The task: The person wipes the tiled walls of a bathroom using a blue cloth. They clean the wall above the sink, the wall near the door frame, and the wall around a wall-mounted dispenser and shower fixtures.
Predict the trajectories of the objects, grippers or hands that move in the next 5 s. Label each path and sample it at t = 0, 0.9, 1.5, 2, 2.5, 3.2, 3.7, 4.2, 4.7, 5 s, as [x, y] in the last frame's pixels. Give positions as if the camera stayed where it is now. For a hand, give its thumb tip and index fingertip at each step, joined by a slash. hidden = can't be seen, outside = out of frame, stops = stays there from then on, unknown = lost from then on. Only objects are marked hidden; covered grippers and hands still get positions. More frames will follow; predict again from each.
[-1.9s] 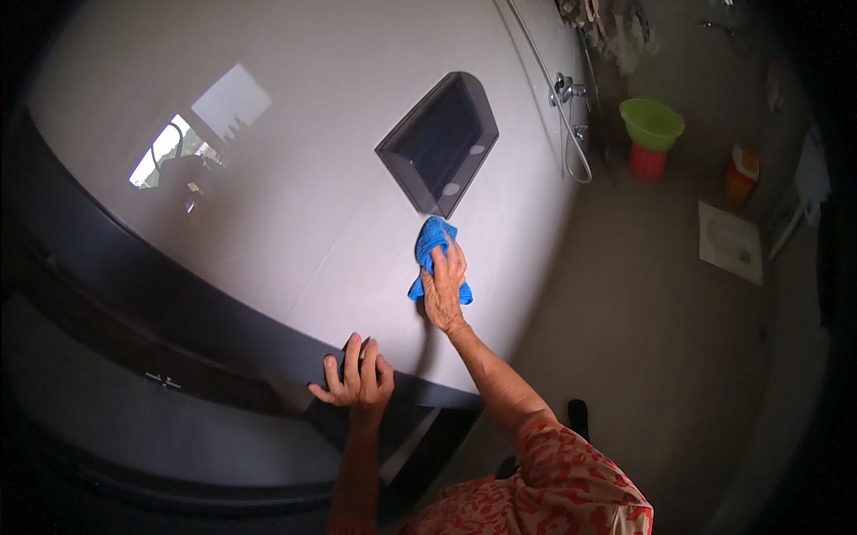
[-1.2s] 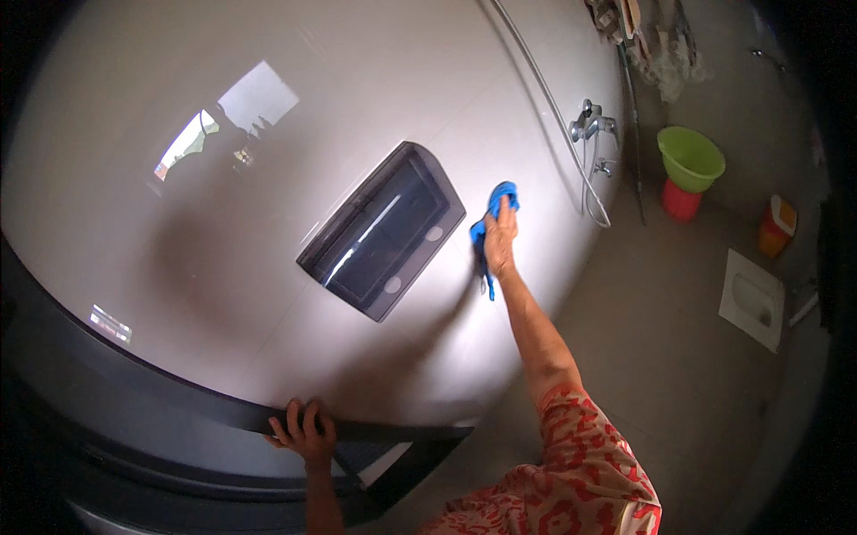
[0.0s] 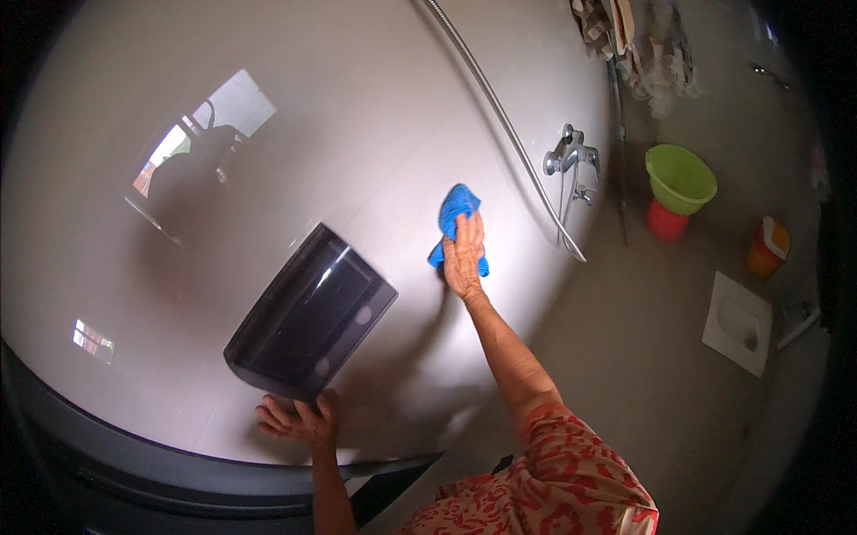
blue cloth: [459, 230] [428, 281] [489, 168] [448, 157] [421, 179] [450, 97] [399, 147] [402, 26] [391, 128] [392, 176]
left hand: [318, 396]/[291, 392] [319, 390]/[280, 386] [323, 394]/[293, 400] [327, 394]/[291, 399] [328, 390]/[288, 392] [332, 395]/[292, 400] [331, 392]/[290, 396] [339, 397]/[297, 403] [342, 395]/[290, 394] [340, 390]/[290, 393]
right hand: [446, 239]/[460, 207] [412, 301]/[406, 287] [473, 175]/[487, 149] [425, 171]/[438, 139] [401, 201]/[399, 183] [428, 104]/[441, 73] [376, 180]/[374, 164] [378, 32]/[386, 2] [366, 153]/[362, 130] [377, 211]/[374, 200]

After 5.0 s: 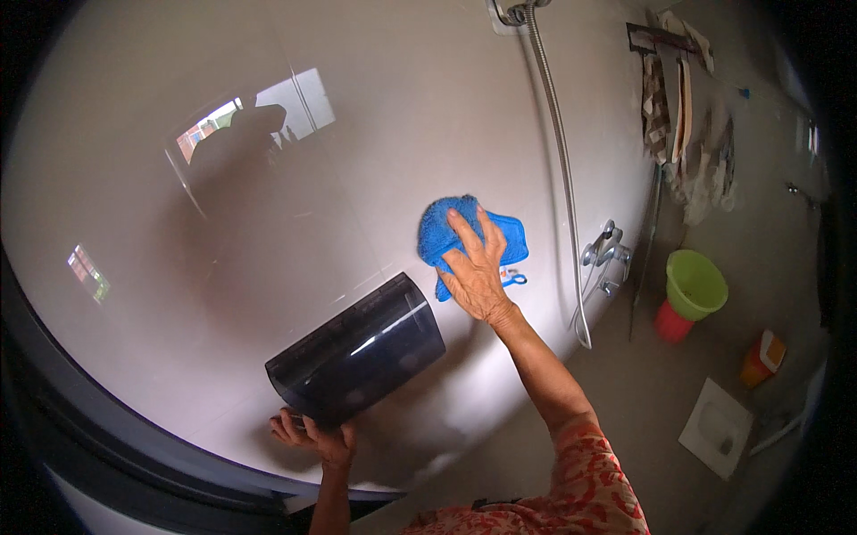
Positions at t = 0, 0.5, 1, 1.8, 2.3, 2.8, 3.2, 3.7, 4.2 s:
blue cloth: [463, 242] [469, 98] [424, 199] [501, 151] [536, 244] [432, 212] [463, 269] [511, 319] [461, 222]
left hand: [349, 420]/[301, 411] [362, 420]/[306, 417] [362, 412]/[310, 406] stops
right hand: [439, 269]/[441, 259] [441, 111]/[438, 81] [416, 246]/[391, 237] [477, 158]/[490, 127] [531, 223]/[553, 213] [401, 243]/[387, 209] [434, 293]/[435, 270] [513, 302]/[532, 292] [427, 247]/[432, 219]

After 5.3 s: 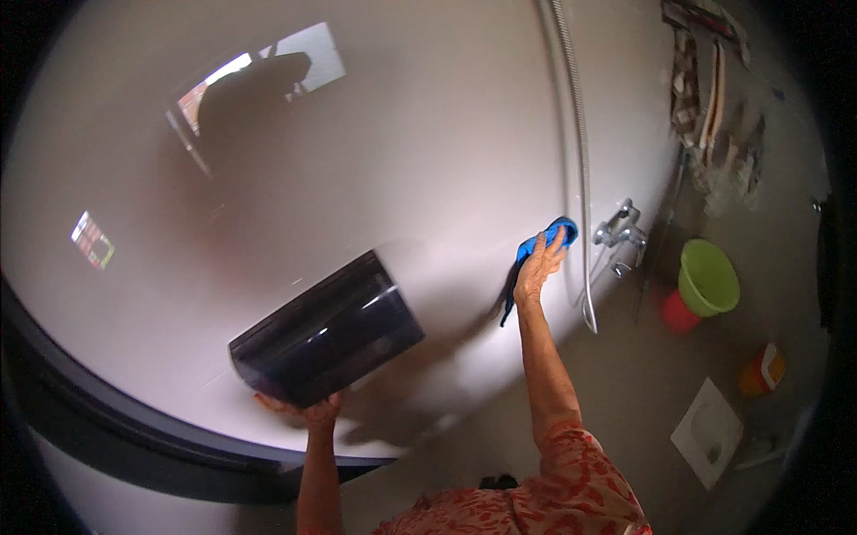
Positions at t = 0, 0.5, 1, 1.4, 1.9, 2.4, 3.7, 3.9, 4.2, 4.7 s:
blue cloth: [538, 254] [480, 240] [404, 281] [300, 340] [387, 301] [301, 341] [411, 160] [454, 187] [521, 254] [456, 253]
left hand: [341, 389]/[286, 391] [351, 379]/[293, 373] [358, 377]/[310, 363] [359, 378]/[307, 362] [355, 380]/[305, 360] [361, 374]/[307, 358] [350, 379]/[288, 371] [342, 382]/[283, 378] [343, 387]/[279, 380] [337, 377]/[277, 378]
right hand: [542, 234]/[563, 229] [475, 244]/[475, 214] [402, 290]/[374, 257] [295, 358]/[267, 336] [366, 309]/[344, 281] [296, 363]/[263, 341] [380, 180]/[377, 135] [423, 200]/[436, 160] [509, 245]/[538, 228] [426, 268]/[432, 243]

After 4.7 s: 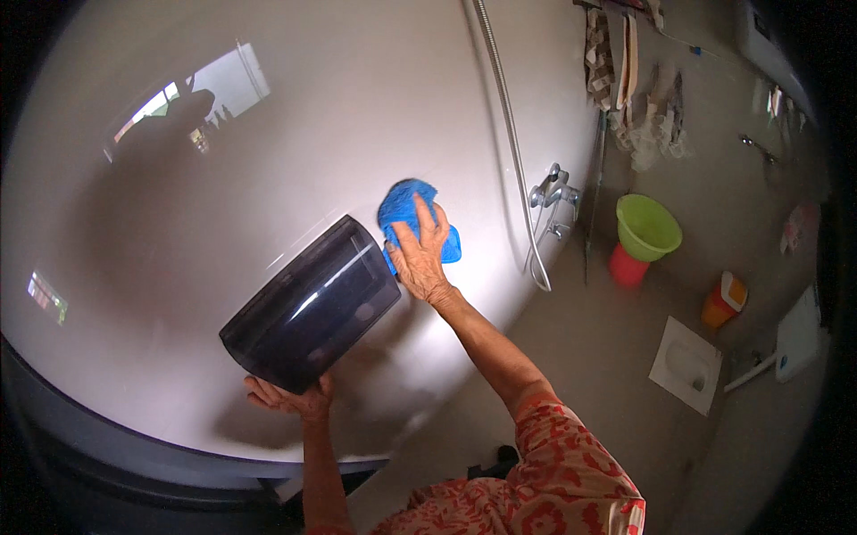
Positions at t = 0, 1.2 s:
blue cloth: [414, 225] [461, 203]
left hand: [325, 366]/[269, 375] [354, 396]/[321, 397]
right hand: [389, 243]/[391, 219] [440, 211]/[453, 188]

